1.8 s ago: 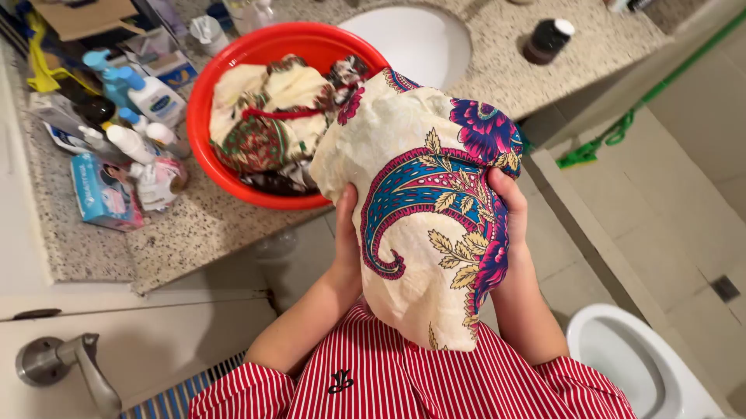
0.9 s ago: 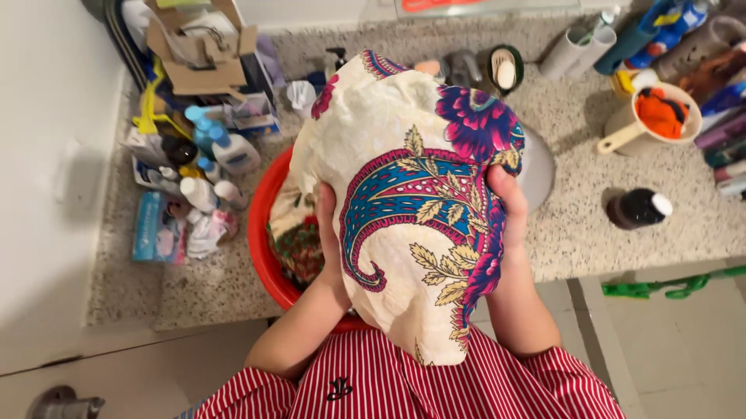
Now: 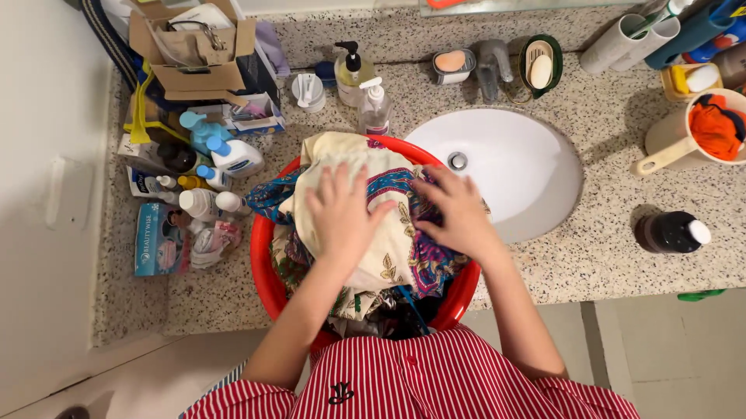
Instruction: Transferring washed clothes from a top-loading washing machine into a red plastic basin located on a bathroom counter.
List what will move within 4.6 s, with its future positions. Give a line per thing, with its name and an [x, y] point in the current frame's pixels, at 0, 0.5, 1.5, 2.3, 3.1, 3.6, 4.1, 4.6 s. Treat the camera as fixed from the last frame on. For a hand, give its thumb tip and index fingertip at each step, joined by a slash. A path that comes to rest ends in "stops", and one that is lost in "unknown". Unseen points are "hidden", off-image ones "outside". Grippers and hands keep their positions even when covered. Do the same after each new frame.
cream paisley floral garment: [367, 219] [368, 227] [367, 240] [364, 233] [368, 221] stops
left hand: [395, 204]/[361, 167] [403, 263]/[375, 215] [383, 219]/[359, 192] [379, 214]/[358, 185] [390, 236]/[383, 201] [441, 318]/[447, 283] outside/[547, 416] outside
right hand: [419, 228]/[415, 181] [393, 284]/[391, 213] [378, 231]/[377, 196] [375, 227]/[377, 191] [385, 238]/[381, 201] [424, 314]/[428, 302] [496, 415]/outside outside

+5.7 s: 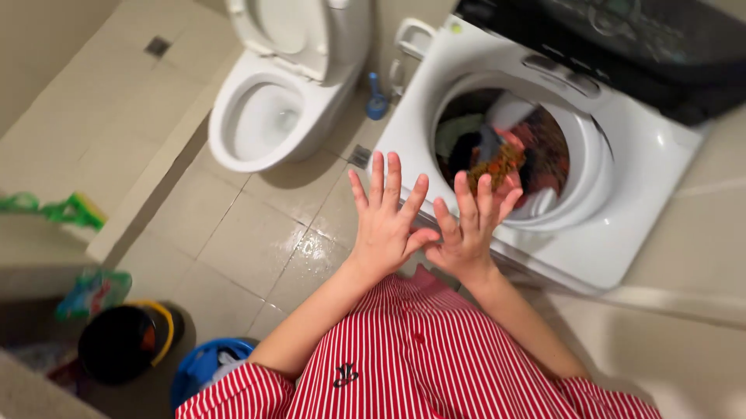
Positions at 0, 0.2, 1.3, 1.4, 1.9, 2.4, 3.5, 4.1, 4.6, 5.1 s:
orange snakeskin-print garment: [499, 165] [499, 165] [499, 165] [499, 165] [499, 164] [505, 159] [533, 152] [521, 158] [517, 165] [523, 162]
left hand: [438, 236]/[425, 175] [465, 206]/[462, 142] [556, 136]/[561, 98] [541, 141]/[546, 107] [496, 175]/[495, 175] [506, 173]/[508, 169] [568, 122]/[574, 120] [522, 150]/[534, 129] [547, 149]/[548, 148] [498, 129]/[506, 117]
right hand: [424, 221]/[437, 198] [455, 195]/[475, 166] [549, 150]/[568, 123] [539, 154]/[554, 132] [487, 190]/[486, 187] [494, 181]/[498, 177] [531, 169]/[529, 156] [532, 159]/[534, 160] [560, 165]/[564, 152] [569, 165]/[571, 155]

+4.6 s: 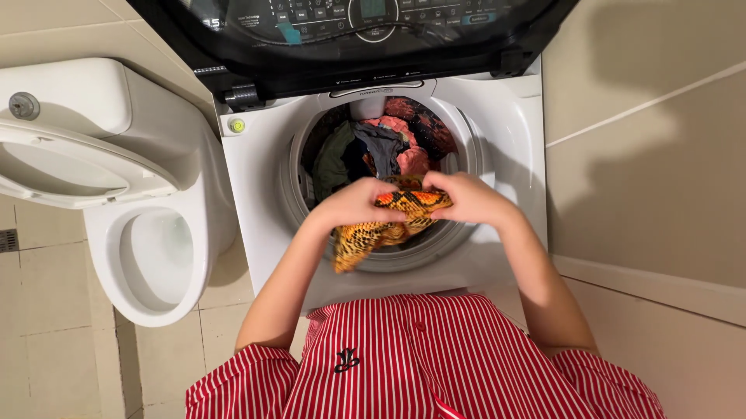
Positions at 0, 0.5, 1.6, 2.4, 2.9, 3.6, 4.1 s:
orange snakeskin-print garment: [394, 216] [399, 197] [397, 212] [381, 188] [386, 180] [397, 163] [402, 169]
left hand: [402, 221]/[404, 208] [349, 205]/[348, 190] [408, 176]/[422, 161] [369, 167]/[387, 168] [312, 172]/[326, 165] [326, 177]/[327, 172] [291, 178]/[307, 177]
right hand: [427, 218]/[423, 196] [437, 200]/[434, 183] [401, 163]/[404, 145] [431, 179]/[420, 163] [470, 150]/[466, 141] [472, 144]/[474, 131] [510, 132]/[508, 132]

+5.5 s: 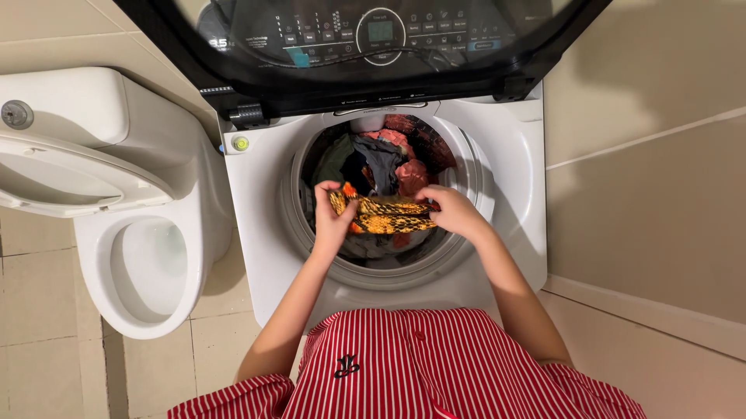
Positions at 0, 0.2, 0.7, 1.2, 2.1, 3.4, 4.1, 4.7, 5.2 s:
orange snakeskin-print garment: [387, 214] [396, 221] [388, 230] [389, 309] outside outside outside outside outside
left hand: [353, 197]/[337, 188] [380, 241]/[363, 187] [361, 230]/[351, 218] [359, 314]/[335, 311] outside outside outside outside outside
right hand: [434, 214]/[420, 196] [437, 212]/[422, 200] [414, 239]/[419, 228] [420, 288]/[421, 266] outside outside outside outside outside

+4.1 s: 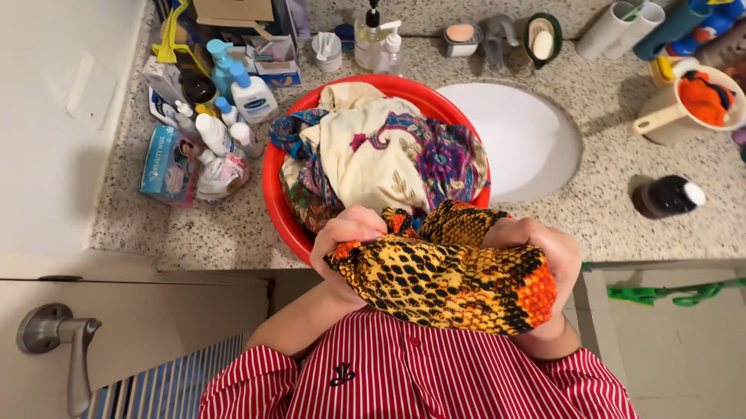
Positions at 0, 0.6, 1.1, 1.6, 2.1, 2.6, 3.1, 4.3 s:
orange snakeskin-print garment: [441, 277] [443, 130] [392, 151] [390, 187] [389, 179] [396, 187] [390, 171] [404, 157]
left hand: [394, 250]/[374, 238] [402, 129]/[387, 96] [386, 138]/[354, 78] [399, 177]/[387, 133] [412, 207]/[392, 143] [397, 206]/[401, 169] [412, 215]/[395, 150] [451, 281]/[476, 222]
right hand: [489, 260]/[496, 253] [502, 146]/[498, 133] [423, 123]/[438, 64] [396, 192]/[385, 139] [418, 225]/[392, 154] [411, 202]/[403, 169] [411, 209]/[398, 154] [443, 233]/[462, 207]

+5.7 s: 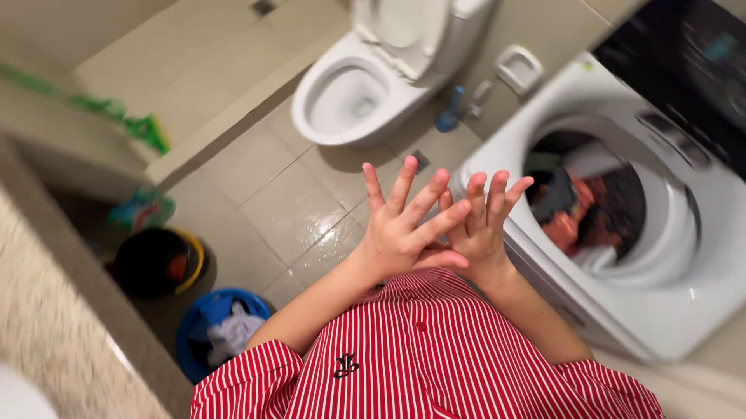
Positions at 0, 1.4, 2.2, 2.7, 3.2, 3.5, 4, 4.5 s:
white garment: hidden hidden [542, 222] [546, 222] [523, 228] [523, 231] [513, 237] [528, 226]
left hand: [471, 262]/[468, 202] [686, 203]/[723, 174] [561, 224]/[571, 221] [540, 245]/[530, 241] [569, 227]/[559, 225] [565, 223]/[558, 221] [541, 230]/[536, 229] [549, 218]/[546, 221]
right hand: [432, 208]/[445, 183] [664, 213]/[701, 187] [583, 225]/[582, 213] [596, 193]/[596, 183] [516, 253]/[501, 242] [517, 255]/[503, 243] [516, 250]/[515, 247] [534, 240]/[535, 233]

